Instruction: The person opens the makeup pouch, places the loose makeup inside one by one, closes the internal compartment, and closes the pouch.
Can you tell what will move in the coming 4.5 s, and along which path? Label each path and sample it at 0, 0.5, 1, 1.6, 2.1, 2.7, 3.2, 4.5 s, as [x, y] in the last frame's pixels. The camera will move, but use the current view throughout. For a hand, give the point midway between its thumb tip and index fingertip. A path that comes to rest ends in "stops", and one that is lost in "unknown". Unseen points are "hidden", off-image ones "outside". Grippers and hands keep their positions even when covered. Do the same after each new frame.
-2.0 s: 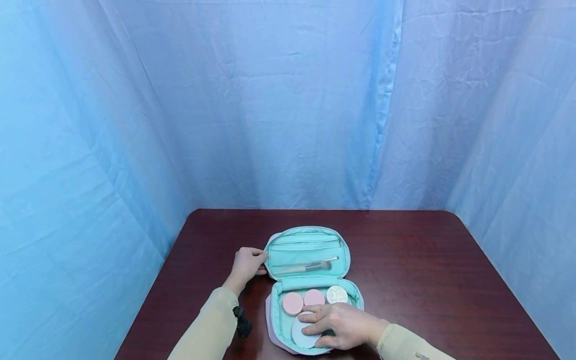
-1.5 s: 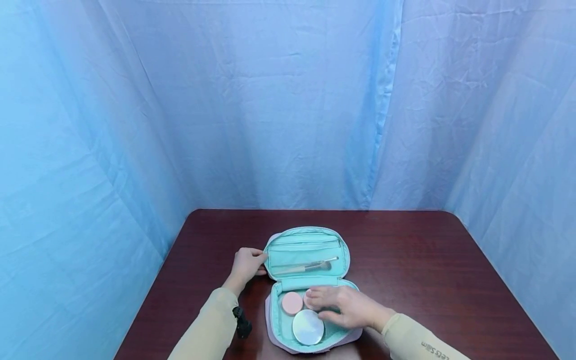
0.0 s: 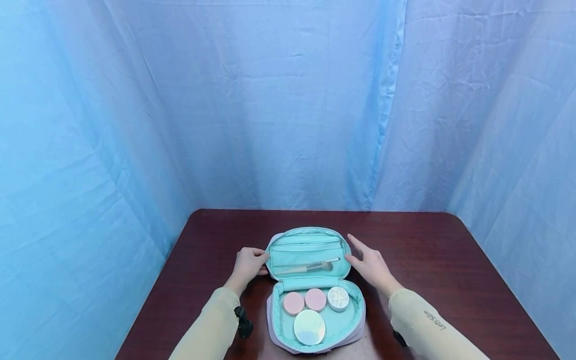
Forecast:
left hand: [271, 254] [271, 254] [272, 254] [272, 254] [273, 232] [309, 239] [327, 243] [348, 243]

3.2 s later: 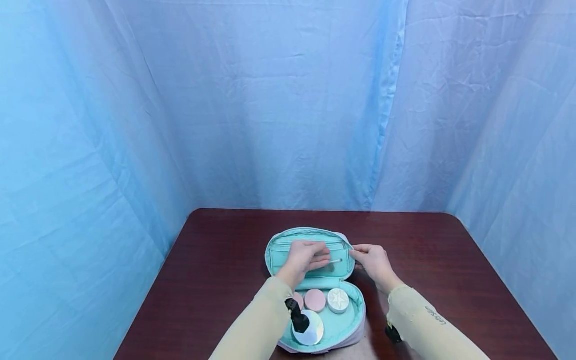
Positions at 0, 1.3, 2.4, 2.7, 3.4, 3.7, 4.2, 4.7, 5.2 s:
left hand: [327, 243] [348, 243] [344, 245] [343, 244] [329, 247] [327, 249] [319, 250] [311, 253] [298, 253]

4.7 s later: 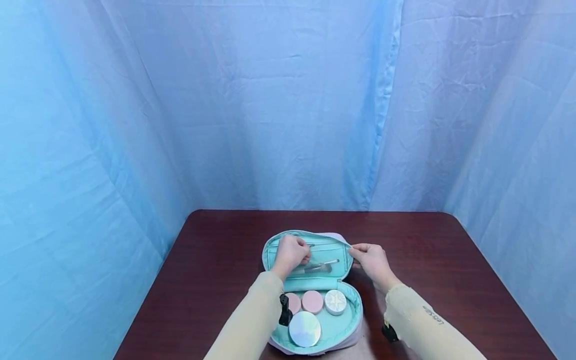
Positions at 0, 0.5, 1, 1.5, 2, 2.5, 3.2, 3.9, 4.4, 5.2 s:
left hand: [308, 253] [296, 253] [288, 254] [278, 253] [272, 253] [268, 252] [266, 241] [269, 236] [277, 239] [275, 232]

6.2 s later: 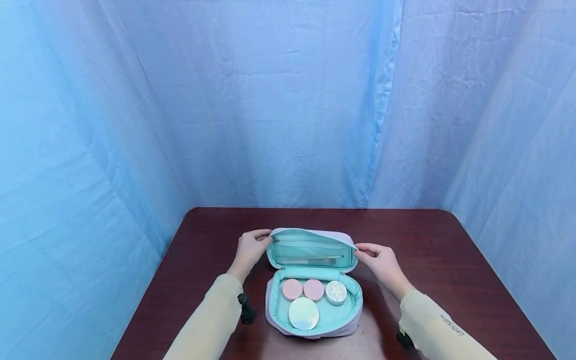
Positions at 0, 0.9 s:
left hand: [274, 234] [272, 259]
right hand: [355, 248] [357, 270]

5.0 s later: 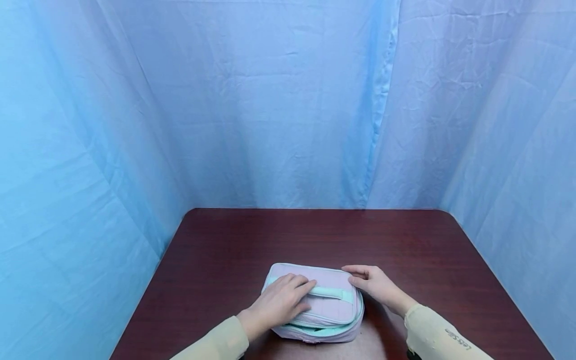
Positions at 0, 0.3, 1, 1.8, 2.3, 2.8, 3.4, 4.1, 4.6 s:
lilac makeup pouch with mint lining: [313, 302] [314, 302] [314, 301] [311, 309] [307, 305] [306, 302] [302, 293] [296, 285] [296, 285]
left hand: [315, 293] [313, 288] [311, 283] [308, 329] [302, 317] [299, 311] [290, 296] [281, 285] [280, 285]
right hand: [346, 272] [346, 272] [351, 270] [352, 274] [344, 275] [336, 277] [334, 279] [330, 283] [337, 281]

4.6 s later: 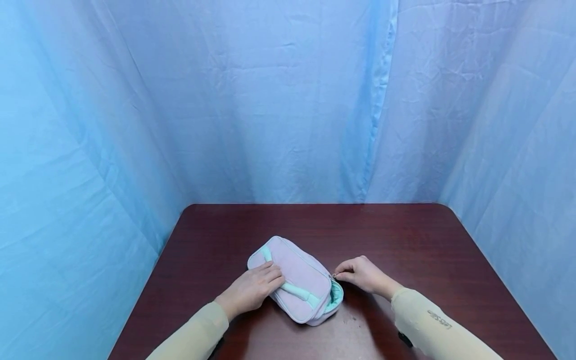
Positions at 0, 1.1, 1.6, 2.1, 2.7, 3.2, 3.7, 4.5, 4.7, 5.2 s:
left hand: [278, 281] [281, 290] [283, 291] [297, 293] [333, 258] [332, 257] [326, 251] [305, 247] [296, 248] [286, 245]
right hand: [335, 276] [347, 279] [351, 282] [351, 273] [351, 272] [350, 271] [351, 274] [344, 284] [341, 286] [336, 290]

